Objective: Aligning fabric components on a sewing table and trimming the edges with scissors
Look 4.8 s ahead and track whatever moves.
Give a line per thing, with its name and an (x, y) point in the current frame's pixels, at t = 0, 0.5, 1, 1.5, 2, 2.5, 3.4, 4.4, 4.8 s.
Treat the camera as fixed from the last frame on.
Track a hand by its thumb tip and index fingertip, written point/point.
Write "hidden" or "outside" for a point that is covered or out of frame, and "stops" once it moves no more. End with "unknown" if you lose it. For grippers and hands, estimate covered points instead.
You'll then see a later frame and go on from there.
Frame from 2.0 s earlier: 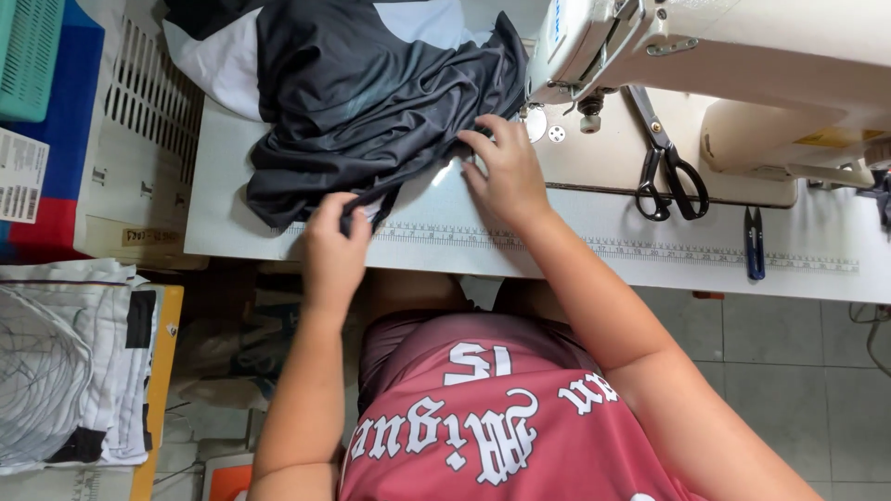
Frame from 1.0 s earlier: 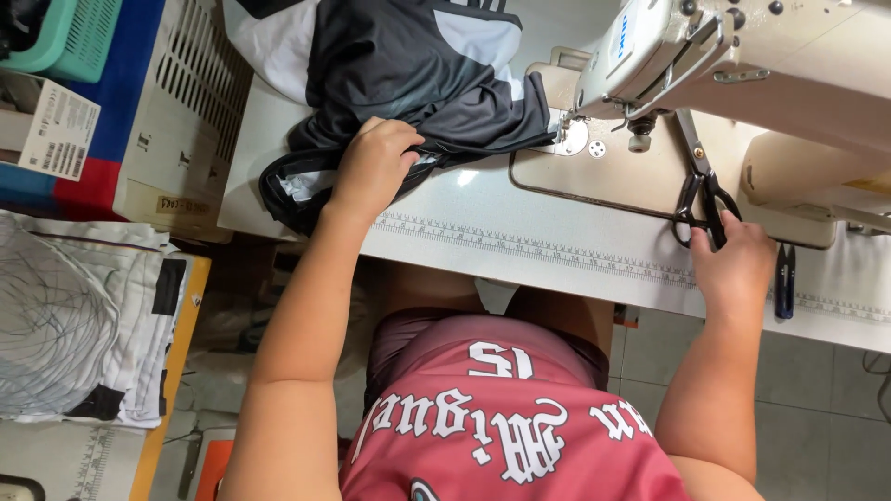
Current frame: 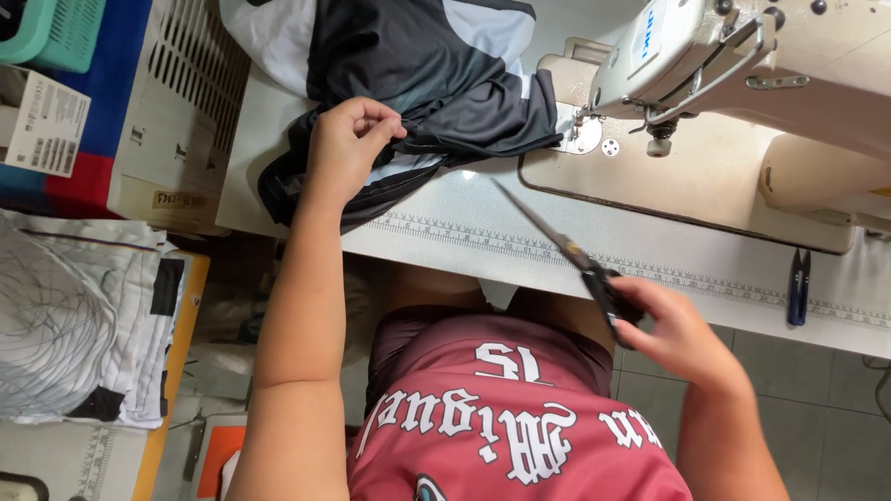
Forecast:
black, gray and white garment: (401, 84) (392, 84) (389, 82) (391, 82) (403, 93) (409, 121) stops
large black-handled scissors: (574, 252) (492, 185) (479, 173) (540, 189) (562, 205) (548, 231) (530, 237) (521, 232) (580, 242)
left hand: (398, 121)/(401, 120) (391, 119)/(392, 117) (401, 123)/(399, 126) (381, 250)/(391, 247) (419, 195)/(424, 177) (424, 208)/(424, 204) (410, 192)/(408, 190) (425, 209)/(425, 205) (393, 295)/(394, 301)
right hand: (618, 324)/(610, 283) (537, 254)/(542, 218) (525, 238)/(530, 204) (570, 259)/(573, 229) (594, 278)/(595, 246) (592, 292)/(598, 261) (581, 295)/(579, 259) (578, 282)/(577, 249) (641, 306)/(638, 268)

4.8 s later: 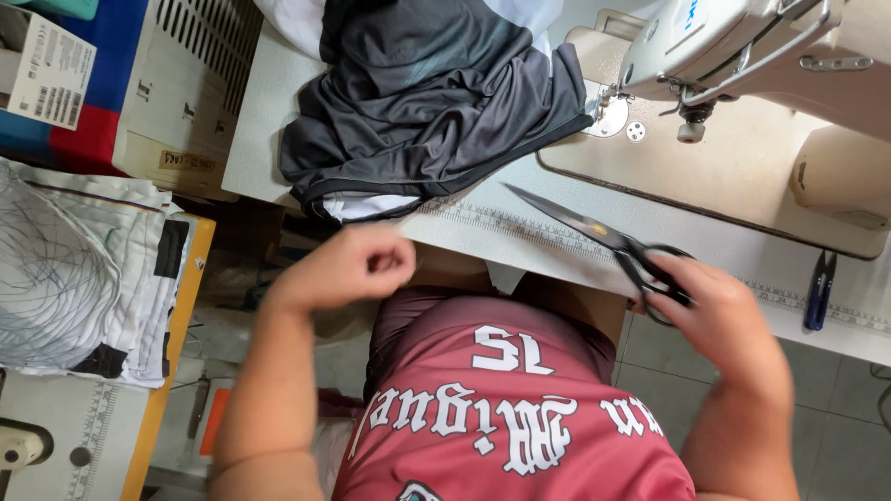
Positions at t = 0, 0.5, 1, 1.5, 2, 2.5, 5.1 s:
black, gray and white garment: (425, 95) (427, 82) (417, 72) (413, 71) (414, 71) (417, 73) (380, 74)
large black-handled scissors: (596, 230) (748, 171) (728, 199) (650, 203) (659, 185) (656, 173) (755, 154)
left hand: (398, 272)/(399, 278) (354, 209)/(354, 208) (565, 121)/(571, 116) (574, 103)/(574, 102) (571, 94)/(571, 94) (579, 95)/(582, 97) outside
right hand: (654, 300)/(653, 261) (737, 239)/(757, 220) (720, 268)/(736, 247) (664, 279)/(673, 252) (672, 267)/(691, 238) (689, 254)/(699, 218) (698, 55)/outside

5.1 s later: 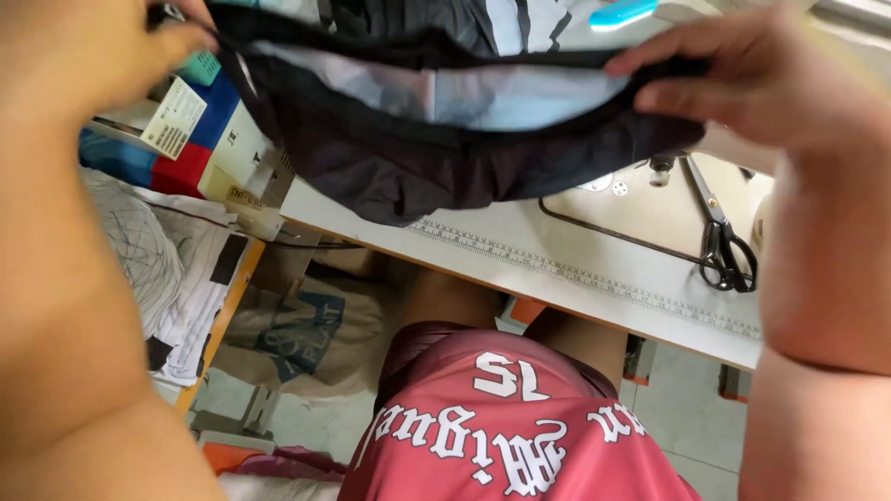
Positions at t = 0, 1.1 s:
black, gray and white garment: (432, 118) (458, 145)
left hand: (204, 37)/(199, 35) (502, 167)/(505, 170)
right hand: (647, 102)/(621, 70) (710, 234)/(710, 219)

